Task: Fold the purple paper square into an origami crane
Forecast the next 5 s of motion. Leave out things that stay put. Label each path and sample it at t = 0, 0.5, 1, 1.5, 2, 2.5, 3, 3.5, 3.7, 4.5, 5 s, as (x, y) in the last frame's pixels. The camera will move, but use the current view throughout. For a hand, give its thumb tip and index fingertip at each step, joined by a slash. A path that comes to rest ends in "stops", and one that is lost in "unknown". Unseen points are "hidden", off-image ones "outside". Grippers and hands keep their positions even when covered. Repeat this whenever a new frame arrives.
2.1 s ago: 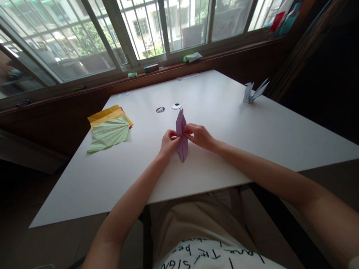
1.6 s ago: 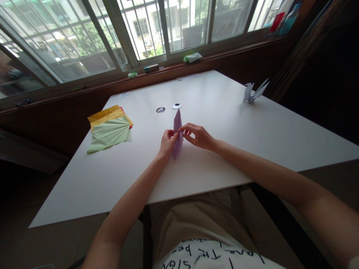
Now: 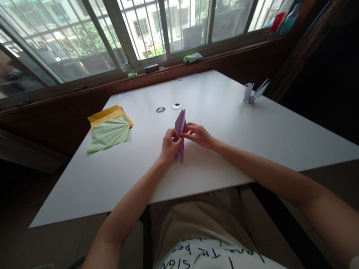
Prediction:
left hand: (182, 136)/(177, 139) (185, 137)/(179, 141) (182, 136)/(183, 135) (182, 134)/(177, 120) (180, 133)/(171, 120) (180, 134)/(179, 130) (180, 134)/(179, 131) (180, 135)/(181, 136) stops

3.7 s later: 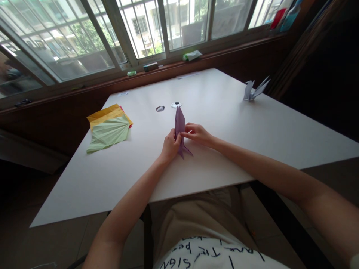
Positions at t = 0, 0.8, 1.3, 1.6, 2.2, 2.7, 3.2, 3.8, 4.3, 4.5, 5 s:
purple folded origami paper: (180, 131) (180, 131) (180, 131) (180, 132) (181, 133) (182, 129) (181, 128) (184, 122) (186, 119) (186, 119) (192, 114)
left hand: (179, 134)/(181, 135) (180, 135)/(180, 136) (180, 134)/(181, 135) (180, 135)/(180, 137) (181, 135)/(180, 137) (184, 135)/(182, 135) (186, 135)/(183, 134) (187, 133)/(185, 136) (188, 135)/(185, 138) (188, 135)/(183, 138) (185, 131)/(183, 140)
right hand: (181, 134)/(179, 134) (180, 134)/(183, 136) (180, 134)/(185, 137) (180, 134)/(186, 137) (184, 134)/(187, 136) (185, 130)/(186, 130) (185, 129)/(186, 130) (187, 124)/(190, 124) (189, 122)/(191, 123) (188, 122)/(191, 123) (194, 116)/(196, 118)

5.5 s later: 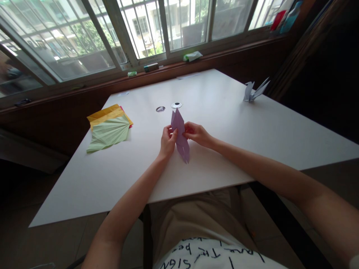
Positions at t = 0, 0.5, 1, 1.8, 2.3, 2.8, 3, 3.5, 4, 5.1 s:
purple folded origami paper: (179, 134) (180, 137) (180, 144) stops
left hand: (177, 129)/(174, 127) (176, 129)/(175, 128) (175, 130)/(176, 130) (177, 132)/(176, 136) stops
right hand: (183, 135)/(183, 132) (183, 137)/(183, 135) (185, 141)/(183, 140) stops

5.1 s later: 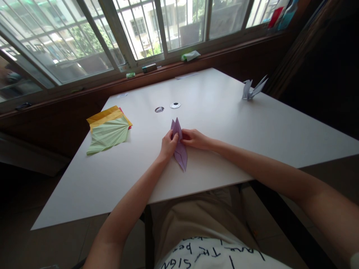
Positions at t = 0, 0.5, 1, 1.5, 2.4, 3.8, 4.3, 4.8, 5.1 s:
purple folded origami paper: (179, 143) (180, 140) (183, 138) (183, 136) (183, 136) stops
left hand: (177, 134)/(178, 135) (178, 134)/(176, 125) (181, 136)/(181, 130) (183, 136)/(183, 133) stops
right hand: (182, 141)/(183, 140) (182, 137)/(181, 132) (184, 133)/(181, 130) (185, 129)/(184, 130) (185, 132)/(184, 131) stops

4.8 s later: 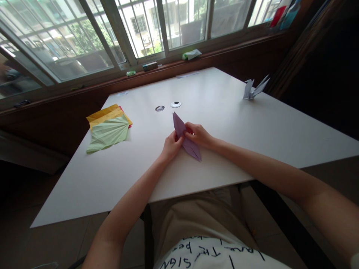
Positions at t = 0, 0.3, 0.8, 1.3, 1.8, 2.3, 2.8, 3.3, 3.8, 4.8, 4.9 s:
purple folded origami paper: (185, 137) (185, 138) (185, 138) (185, 132) (182, 129) (181, 128) (180, 129) (181, 130) stops
left hand: (183, 136)/(185, 133) (183, 136)/(184, 133) (183, 136)/(184, 134) (185, 135)/(186, 132) (183, 134)/(181, 128) (180, 132)/(167, 117) (179, 131)/(165, 117) (180, 132)/(183, 125) (180, 133)/(184, 126) (180, 134)/(185, 129) (181, 134)/(185, 129)
right hand: (186, 133)/(186, 132) (186, 133)/(185, 133) (186, 133)/(185, 133) (187, 127)/(187, 129) (185, 127)/(185, 122) (184, 127)/(182, 129) (186, 128)/(182, 130) (186, 127)/(182, 129) (186, 127)/(183, 130) stops

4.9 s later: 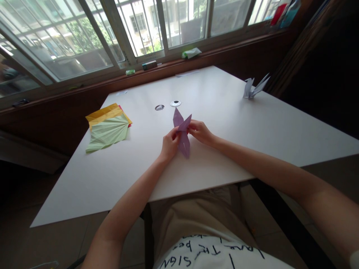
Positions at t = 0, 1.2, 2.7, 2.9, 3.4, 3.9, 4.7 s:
purple folded origami paper: (182, 131) (181, 133) (179, 124) (179, 126) (182, 129) (178, 116) (179, 116)
left hand: (181, 133)/(185, 128) (179, 133)/(182, 125) (179, 129)/(180, 124) (179, 129)/(180, 125) (180, 129)/(180, 125) (177, 128)/(178, 122) (177, 127)/(173, 118)
right hand: (186, 128)/(184, 132) (181, 129)/(182, 130) (184, 127)/(182, 123) (184, 127)/(181, 125) (185, 126)/(181, 127) (184, 127)/(180, 126) (184, 128)/(179, 121)

